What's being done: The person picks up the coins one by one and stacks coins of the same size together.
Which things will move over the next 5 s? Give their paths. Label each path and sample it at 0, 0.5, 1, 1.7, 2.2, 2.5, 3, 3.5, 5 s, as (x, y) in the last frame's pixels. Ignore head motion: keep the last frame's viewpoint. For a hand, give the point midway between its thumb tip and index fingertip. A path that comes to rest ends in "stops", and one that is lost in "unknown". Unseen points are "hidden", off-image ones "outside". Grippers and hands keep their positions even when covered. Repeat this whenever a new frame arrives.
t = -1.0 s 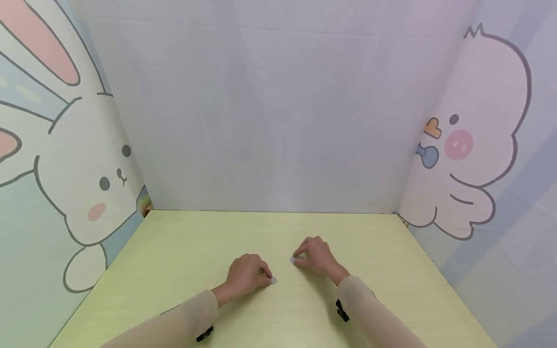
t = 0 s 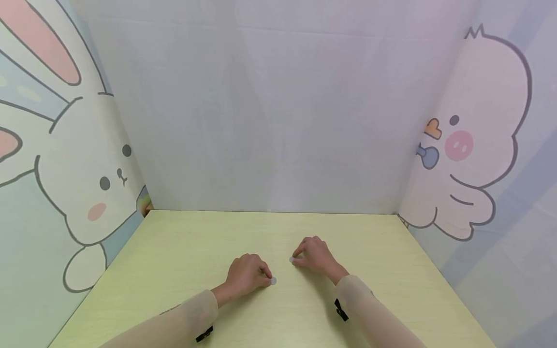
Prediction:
medium silver coin: (292, 259) (292, 260) (294, 264) (285, 273) (277, 279) stops
right hand: (292, 263) (293, 264) (295, 267) (287, 276) (280, 282) (276, 283) stops

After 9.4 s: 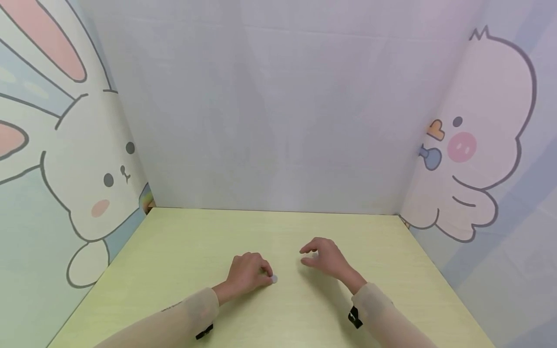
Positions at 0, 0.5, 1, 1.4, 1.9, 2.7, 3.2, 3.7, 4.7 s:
small silver coin: (315, 255) (315, 255) (315, 255) (315, 255) (315, 255) (314, 260) (313, 264) (313, 270) (310, 278)
right hand: (302, 260) (315, 251) (319, 254) (318, 258) (316, 260) (315, 264) (314, 269) (314, 274) (312, 282)

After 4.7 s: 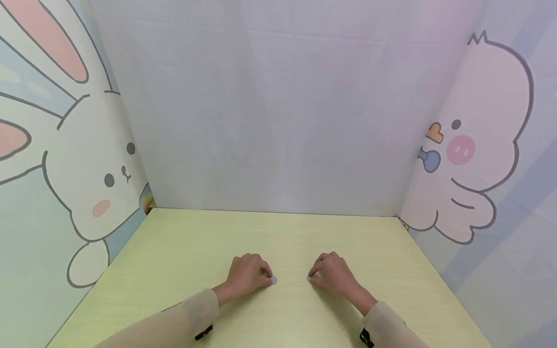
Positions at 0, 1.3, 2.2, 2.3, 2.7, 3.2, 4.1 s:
left hand: (272, 285) (272, 284) (272, 285) (272, 284) (272, 283) (282, 278) (302, 282)

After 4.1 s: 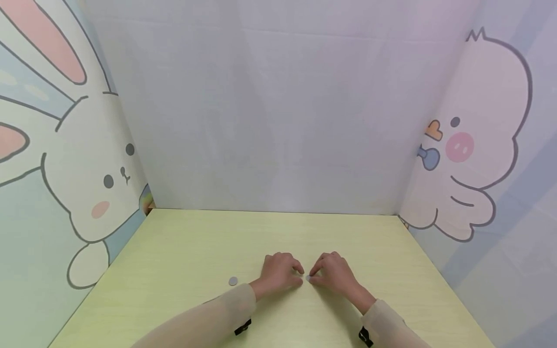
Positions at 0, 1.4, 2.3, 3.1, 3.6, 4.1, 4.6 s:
right hand: (311, 282) (311, 282) (332, 262) stops

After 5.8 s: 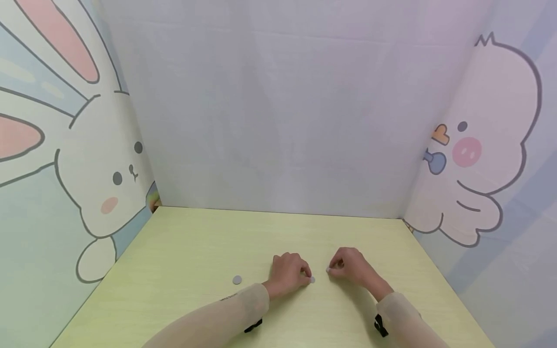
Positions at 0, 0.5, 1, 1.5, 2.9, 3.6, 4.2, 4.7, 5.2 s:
small silver coin: (329, 270) (321, 277) (315, 279) stops
right hand: (331, 273) (325, 280) (319, 282) stops

